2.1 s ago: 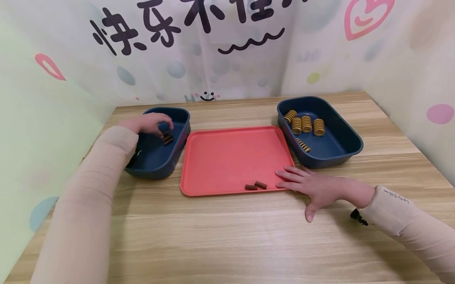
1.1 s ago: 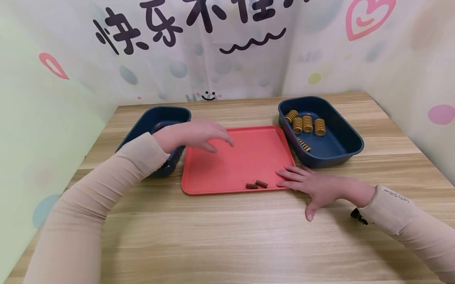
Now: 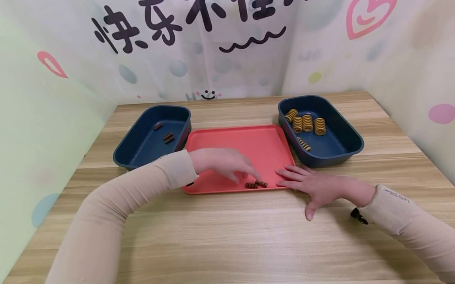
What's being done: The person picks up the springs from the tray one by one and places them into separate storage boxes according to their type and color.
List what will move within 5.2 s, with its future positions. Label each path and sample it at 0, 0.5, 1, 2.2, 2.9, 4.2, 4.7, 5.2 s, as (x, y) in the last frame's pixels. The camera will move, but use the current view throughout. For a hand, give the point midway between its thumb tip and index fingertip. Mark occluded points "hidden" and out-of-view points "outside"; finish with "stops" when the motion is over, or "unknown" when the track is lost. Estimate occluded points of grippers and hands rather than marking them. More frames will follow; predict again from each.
small brown spring: (251, 185) (251, 185) (250, 186) (240, 179) (229, 166) (194, 136) (181, 131) (172, 128)
left hand: (248, 183) (251, 189) (249, 189) (240, 181) (229, 168) (195, 138) (182, 132) (174, 128)

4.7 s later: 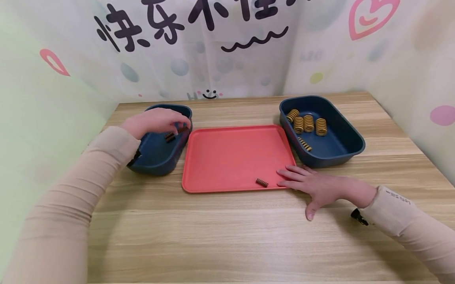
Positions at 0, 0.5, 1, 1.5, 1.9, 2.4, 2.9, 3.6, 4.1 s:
small brown spring: (183, 130) (174, 127) (168, 126) (167, 128) (164, 132) (162, 134) hidden hidden (158, 128)
left hand: (184, 131) (175, 127) (169, 127) (168, 127) (163, 131) (162, 133) unknown

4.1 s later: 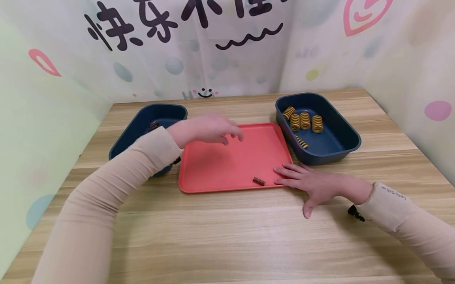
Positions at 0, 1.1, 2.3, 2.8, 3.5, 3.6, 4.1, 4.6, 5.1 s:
small brown spring: (259, 181) (258, 182) (255, 182) (248, 178) (236, 172) (233, 169) (226, 162) (221, 155) (214, 147)
left hand: (234, 146) (258, 184) (253, 185) (246, 181) (235, 173) (233, 171) (226, 165) (221, 158) (214, 150)

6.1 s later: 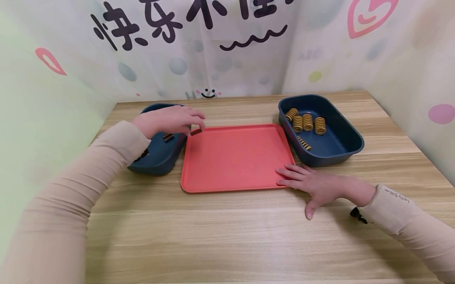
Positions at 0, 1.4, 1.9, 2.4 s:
small brown spring: (196, 132) (167, 127) (164, 127) hidden
left hand: (196, 134) (168, 129) (166, 129) unknown

